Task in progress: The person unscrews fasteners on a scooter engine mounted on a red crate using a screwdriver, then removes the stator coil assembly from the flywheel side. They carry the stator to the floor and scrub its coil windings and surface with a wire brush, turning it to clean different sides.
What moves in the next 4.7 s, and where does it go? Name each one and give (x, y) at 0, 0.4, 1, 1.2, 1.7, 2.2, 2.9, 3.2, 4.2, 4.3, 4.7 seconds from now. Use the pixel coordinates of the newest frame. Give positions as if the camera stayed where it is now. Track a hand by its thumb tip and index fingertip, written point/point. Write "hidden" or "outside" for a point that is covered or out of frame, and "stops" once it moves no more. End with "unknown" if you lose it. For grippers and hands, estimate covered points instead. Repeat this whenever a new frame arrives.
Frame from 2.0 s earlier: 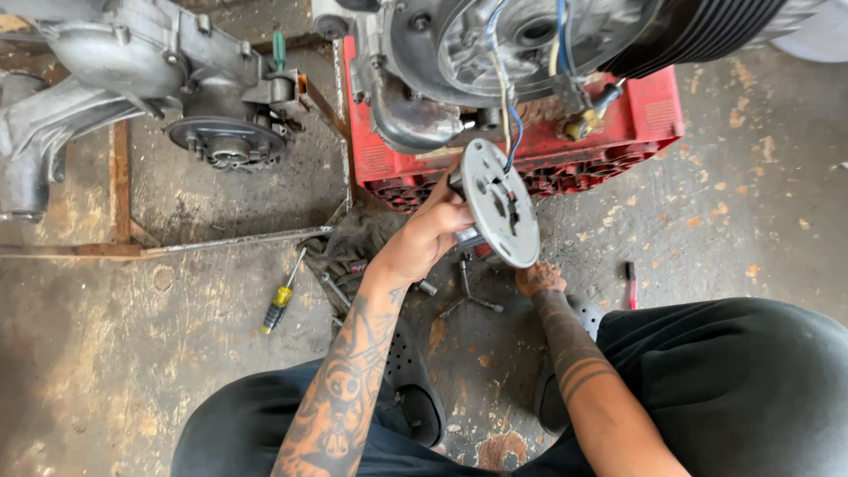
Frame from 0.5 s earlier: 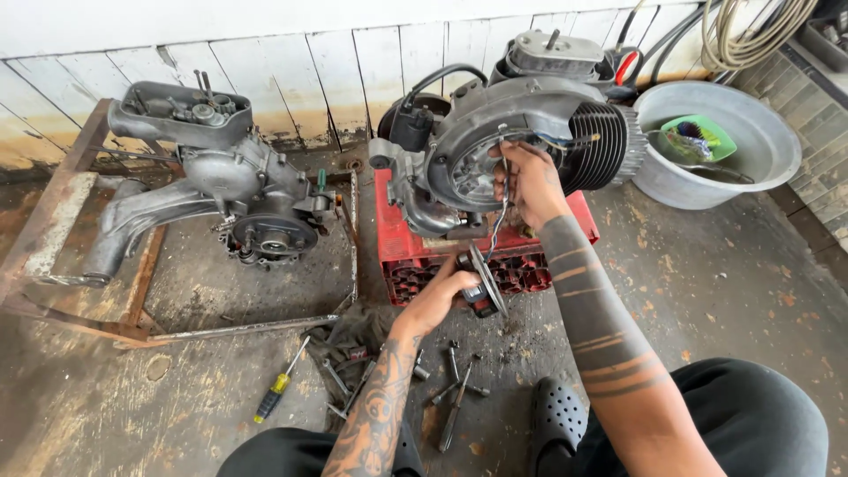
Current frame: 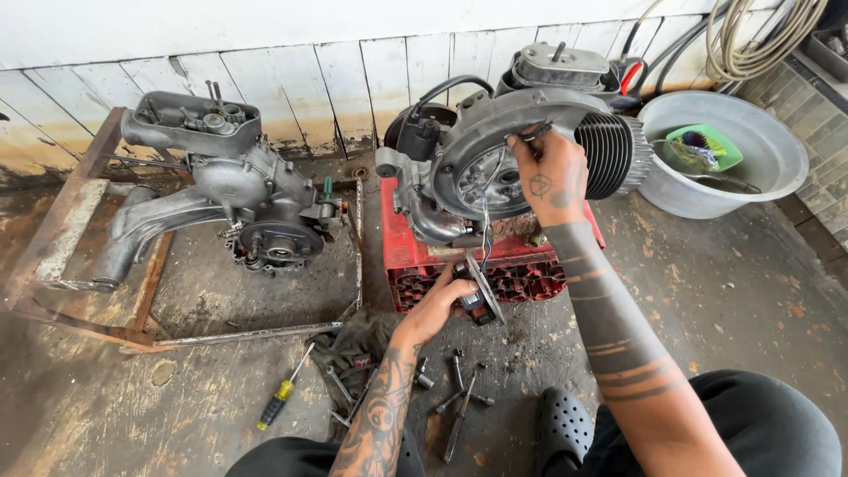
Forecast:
round stator plate with copper coils and wires: (477, 290) (470, 295) (463, 306) (454, 309) (450, 308) (448, 310) (451, 325) (460, 318) (509, 291) (522, 277) (555, 229)
left hand: (480, 286)/(463, 258) (471, 288)/(453, 264) (463, 302)/(441, 279) (460, 303)/(439, 278) (456, 304)/(432, 279) (447, 305)/(426, 282) (456, 328)/(454, 288) (471, 335)/(454, 286) (493, 328)/(495, 258) (490, 307)/(450, 251) (524, 317)/(543, 349)
right hand: (517, 136)/(523, 148) (518, 130)/(522, 133) (511, 136)/(525, 120) (516, 123)/(519, 116) (513, 142)/(506, 137) (537, 178)/(510, 137) (502, 283)/(501, 273) (524, 289)/(525, 280) (521, 286)/(504, 266) (547, 264)/(526, 247) (599, 231)/(570, 223)

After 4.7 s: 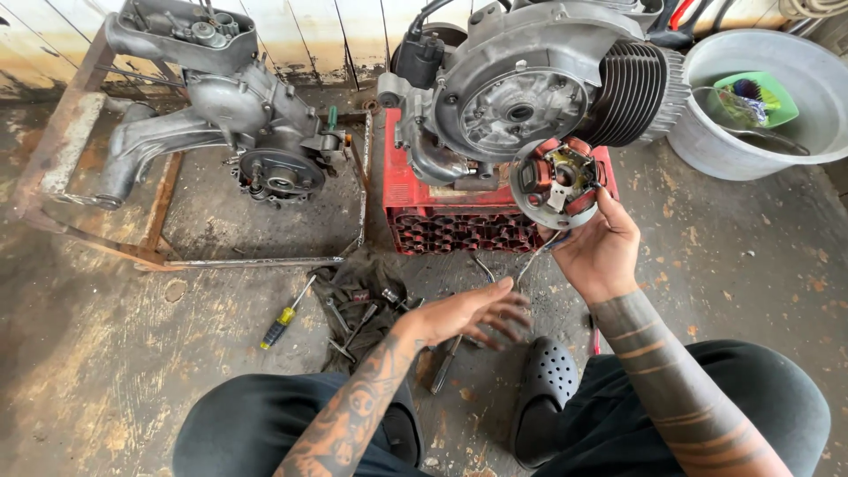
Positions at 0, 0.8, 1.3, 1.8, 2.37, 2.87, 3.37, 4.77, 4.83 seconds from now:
round stator plate with copper coils and wires: (558, 183) (474, 225) (449, 259) (478, 296) (631, 266) (647, 301) (628, 308) (621, 320) (621, 320)
left hand: (509, 276)/(530, 309) (443, 244)/(424, 203) (456, 252)/(447, 214) (494, 298)/(482, 258) (561, 243)/(552, 228) (564, 299)/(550, 291) (554, 316)/(546, 308) (374, 286)/(365, 266) (370, 286)/(361, 264)
right hand: (606, 188)/(576, 177) (508, 247)/(498, 210) (519, 237)/(498, 212) (489, 254)/(484, 264) (649, 221)/(641, 236) (674, 274)/(663, 286) (652, 285)/(642, 298) (632, 279)/(623, 252) (583, 298)/(575, 271)

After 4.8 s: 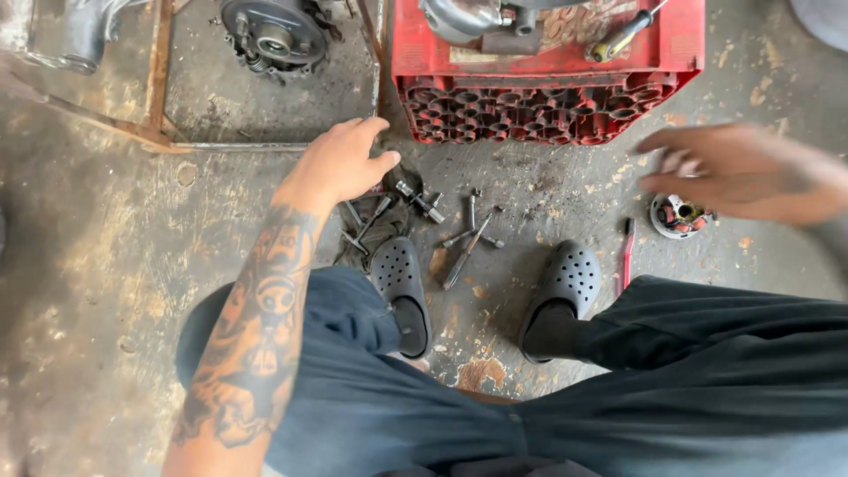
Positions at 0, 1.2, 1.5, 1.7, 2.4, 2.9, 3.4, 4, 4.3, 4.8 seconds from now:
chrome flywheel puller tool: (420, 201) (420, 201) (408, 201) (413, 203) (355, 174) (374, 177) stops
left hand: (391, 163)/(381, 137) (346, 188)/(338, 165) (337, 186)/(327, 163) (328, 177)/(320, 156) (311, 185)/(302, 166) (354, 178)/(346, 158) (371, 184)/(362, 164) (359, 192)/(351, 174) stops
right hand: (650, 186)/(644, 153) (439, 231)/(442, 211) (431, 232)/(443, 216) (434, 231)/(445, 224) (386, 188)/(397, 180) (499, 205)/(498, 197) (490, 212)/(493, 206) (482, 204)/(484, 189) (485, 207)/(482, 191) (489, 207)/(495, 189)

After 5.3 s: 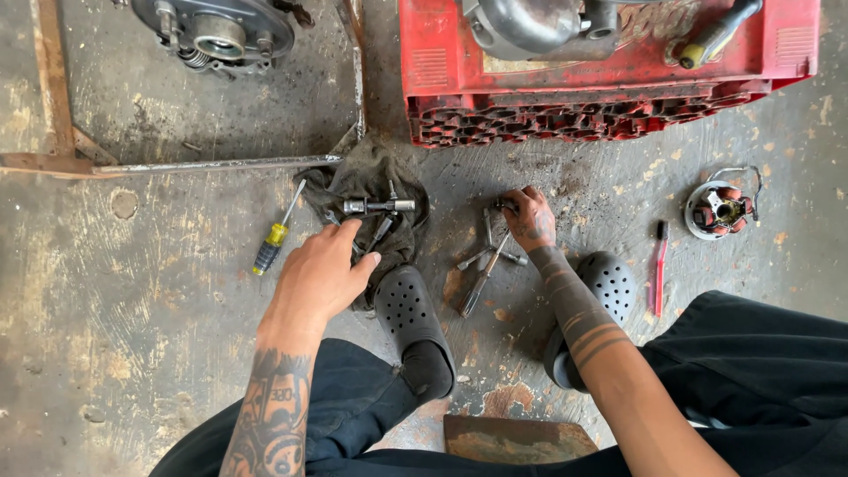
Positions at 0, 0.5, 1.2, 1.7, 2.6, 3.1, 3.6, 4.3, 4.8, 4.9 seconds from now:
round stator plate with copper coils and wires: (718, 211) (718, 211) (718, 211) (718, 211) (718, 211) (718, 211) (718, 211) (721, 195) (711, 196) (729, 191)
left hand: (371, 259)/(353, 228) (373, 261)/(358, 228) (378, 267)/(364, 234) (377, 271)/(363, 239) (380, 258)/(368, 226) (404, 223)/(386, 175) (489, 248)/(487, 199) (489, 262)/(482, 236) (565, 274)/(561, 251) (574, 273)/(568, 247)
right hand: (504, 211)/(506, 197) (501, 233)/(505, 218) (488, 211)/(476, 204) (490, 209)/(483, 204) (495, 203)/(488, 193) (582, 114)/(581, 98) (789, 135)/(786, 109) (706, 236)/(729, 165) (701, 228)/(712, 171) (715, 222)/(729, 165)

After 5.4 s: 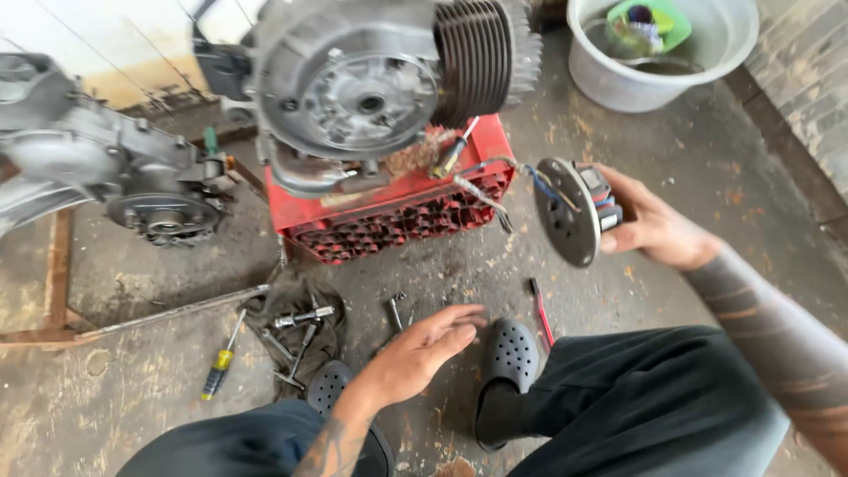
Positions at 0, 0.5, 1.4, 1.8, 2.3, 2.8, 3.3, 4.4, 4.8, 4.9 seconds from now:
round stator plate with copper coils and wires: (578, 212) (354, 330) (244, 342) (289, 326) (311, 322) (304, 329) (320, 330) (320, 349) (322, 351) (331, 348)
red-handled wire brush: (542, 311) (542, 311) (533, 340) (555, 305) (489, 233) (353, 352) (372, 319) (374, 341) (384, 311) (371, 338)
left hand: (469, 329)/(480, 308) (288, 309)/(357, 288) (161, 340)/(261, 277) (216, 328)/(298, 269) (232, 317)/(319, 268) (231, 319)/(299, 280) (255, 318)/(324, 281) (257, 322)/(331, 297) (258, 324)/(334, 298) (267, 324)/(349, 301)
right hand: (599, 252)/(557, 176) (387, 378)/(376, 254) (530, 327)/(541, 334) (550, 302)/(560, 299) (502, 243)/(503, 240) (385, 336)/(381, 323) (402, 308)/(400, 292) (405, 315)/(414, 298) (414, 297)/(422, 282) (409, 306)/(418, 293)

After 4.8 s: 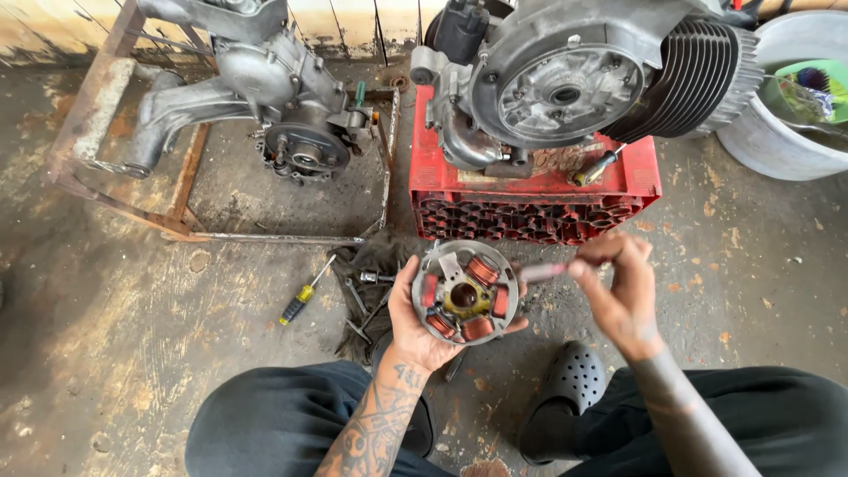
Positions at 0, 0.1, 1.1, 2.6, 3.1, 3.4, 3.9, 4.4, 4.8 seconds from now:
round stator plate with copper coils and wires: (465, 293) (471, 294) (484, 309) (471, 284) (464, 300) (459, 296) (444, 289) (437, 281) (444, 285)
red-handled wire brush: (554, 270) (531, 292) (549, 259) (501, 289) (495, 299) (490, 296) (471, 306) (515, 278) (499, 306)
left hand: (417, 250)/(487, 248) (420, 254)/(496, 257) (446, 264)/(502, 274) (459, 280)/(480, 243) (464, 277)/(468, 248) (448, 271)/(459, 254) (414, 251)/(452, 259) (389, 257)/(450, 247) (399, 253)/(464, 248)
right hand: (562, 271)/(574, 259) (555, 278)/(566, 268) (563, 257)/(579, 249) (530, 272)/(540, 261) (520, 284)/(531, 273) (511, 290)/(521, 277) (499, 297)/(511, 284) (528, 281)/(535, 268) (525, 285)/(531, 276)

